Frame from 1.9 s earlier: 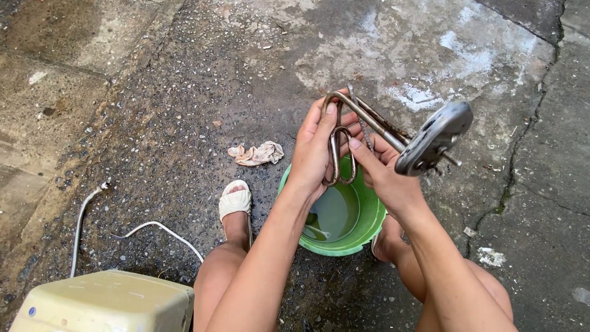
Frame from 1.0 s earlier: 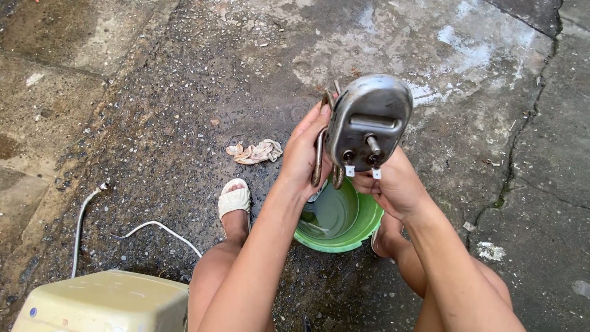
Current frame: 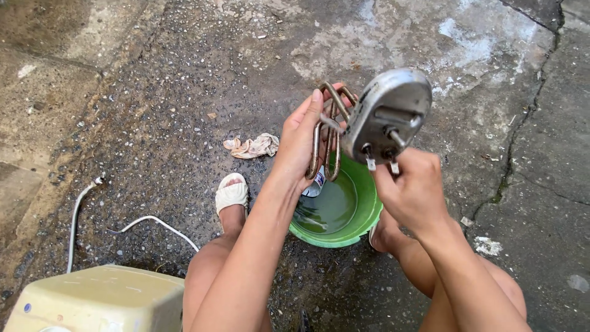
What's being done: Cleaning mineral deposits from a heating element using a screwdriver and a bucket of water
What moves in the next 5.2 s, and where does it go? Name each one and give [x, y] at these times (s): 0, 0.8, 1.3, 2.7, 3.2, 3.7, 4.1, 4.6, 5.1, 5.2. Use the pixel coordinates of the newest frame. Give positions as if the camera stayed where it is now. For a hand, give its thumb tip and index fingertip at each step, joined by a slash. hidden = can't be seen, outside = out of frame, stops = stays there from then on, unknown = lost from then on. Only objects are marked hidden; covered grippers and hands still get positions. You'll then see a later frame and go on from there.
metal heating element with oval flange: [360, 122] [364, 130] [363, 126] [337, 98] [345, 104] [342, 104] [343, 114] [335, 99] [343, 99] [342, 101]
thin metal screwdriver rod: [337, 127] [337, 146] [337, 139] [325, 133] [326, 130] [326, 136] [329, 137] [332, 154] [330, 144] [331, 158]
left hand: [318, 93]/[337, 87] [324, 102]/[345, 97] [321, 100]/[340, 100] [279, 83]/[301, 71] [294, 88]/[314, 78] [286, 85]/[307, 77] [286, 81]/[307, 71] [285, 79]/[302, 69] [286, 83]/[298, 74] [285, 81]/[297, 72]
right hand: [378, 158]/[380, 175] [356, 158]/[366, 177] [342, 162]/[343, 172] [341, 158]/[332, 153] [344, 150]/[336, 147] [340, 159]/[335, 153] [346, 160]/[343, 161] [347, 170]/[340, 165] [341, 158]/[337, 156] [339, 164]/[332, 163]

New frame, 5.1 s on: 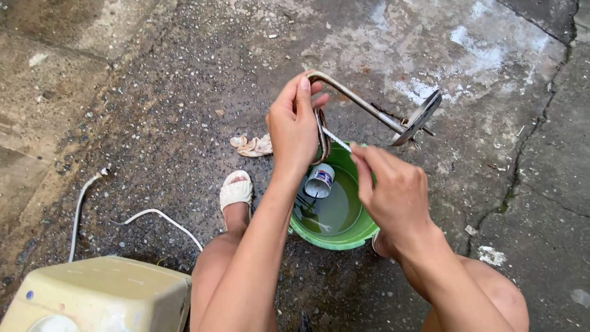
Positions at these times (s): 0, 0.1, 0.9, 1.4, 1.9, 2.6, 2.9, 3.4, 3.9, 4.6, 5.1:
metal heating element with oval flange: [358, 100] [357, 101] [356, 105] [357, 105] [357, 105] [354, 104] [338, 111] [346, 114] [320, 114] [339, 104] [342, 114]
thin metal screwdriver rod: [343, 145] [343, 159] [338, 144] [340, 146] [339, 140] [353, 141] [359, 151] [372, 147] [351, 156] [384, 144] [370, 118]
left hand: [301, 81]/[314, 73] [301, 79]/[313, 71] [301, 85]/[314, 82] [302, 84]/[314, 79] [303, 88]/[315, 83] [309, 98]/[327, 96] [332, 109]/[345, 104] [343, 120]/[354, 116] [263, 101]/[289, 99] [289, 95]/[310, 99] [333, 124]/[360, 119]
right hand: [353, 159]/[349, 157] [351, 165]/[343, 164] [353, 161]/[346, 158] [354, 162]/[345, 157] [353, 157]/[347, 155] [367, 155]/[361, 151] [365, 159]/[360, 154] [378, 151]/[370, 145] [350, 164]/[346, 140] [369, 143]/[364, 119] [375, 129]/[371, 124]

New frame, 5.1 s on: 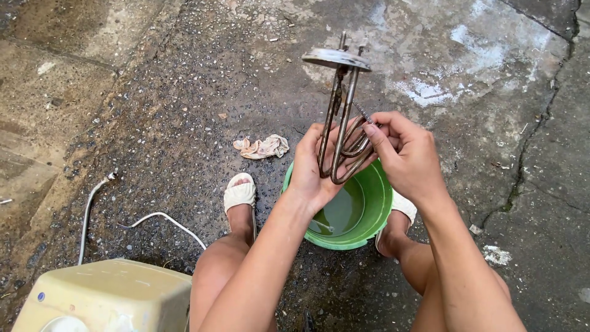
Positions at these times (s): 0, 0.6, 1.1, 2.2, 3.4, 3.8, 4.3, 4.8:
metal heating element with oval flange: [341, 115] [336, 118] [364, 133] [369, 132] [365, 119] [339, 98] [318, 97] [295, 97]
thin metal screwdriver rod: [368, 118] [353, 125] [336, 120] [331, 126] [327, 124] [326, 138] [318, 143] [313, 129]
left hand: [332, 124]/[359, 119] [336, 127]/[350, 132] [307, 106]/[326, 119] [330, 139]/[331, 144] [325, 135]/[329, 140] [301, 110]/[300, 96] [288, 88]/[286, 96] [295, 98]/[300, 104]
right hand: [374, 129]/[369, 124] [354, 131]/[344, 139] [351, 150]/[337, 146] [352, 160]/[336, 156] [347, 159]/[336, 131] [350, 164]/[336, 144] [344, 173]/[324, 145] [340, 167]/[323, 140]

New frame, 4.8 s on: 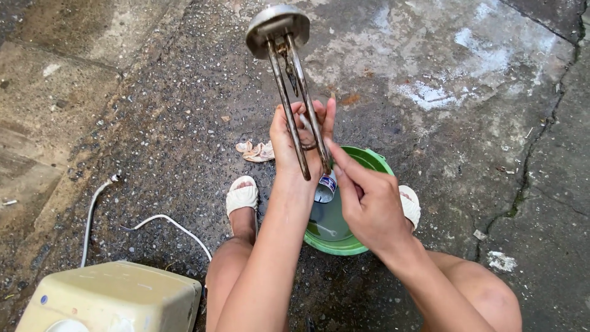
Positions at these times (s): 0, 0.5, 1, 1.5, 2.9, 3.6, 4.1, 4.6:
metal heating element with oval flange: [298, 101] [294, 105] [314, 129] [340, 147] [340, 131] [342, 130] [341, 131] [335, 130]
thin metal screwdriver rod: [315, 134] [329, 144] [372, 148] [367, 138] [344, 123] [354, 122] [352, 130] [338, 127]
left hand: [297, 102]/[303, 108] [294, 102]/[308, 106] [329, 123]/[351, 123] [288, 129]/[332, 136] [349, 135]/[336, 116] [347, 140]/[338, 119] [342, 139]/[344, 118] [340, 136]/[337, 121]
right hand: [342, 172]/[325, 145] [351, 179]/[332, 151] [364, 161]/[350, 140] [353, 156]/[351, 157] [367, 155]/[352, 128] [368, 149]/[358, 124] [370, 160]/[357, 132] [360, 160]/[347, 135]

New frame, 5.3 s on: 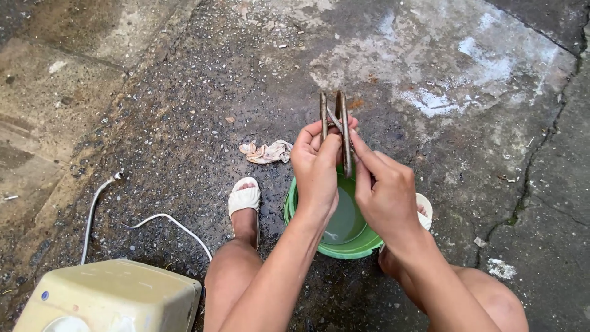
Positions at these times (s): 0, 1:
metal heating element with oval flange: [335, 129] [344, 137]
thin metal screwdriver rod: [338, 124] [410, 128]
left hand: [342, 136]/[337, 121] [332, 129]/[344, 118]
right hand: [360, 160]/[347, 135] [419, 149]/[399, 145]

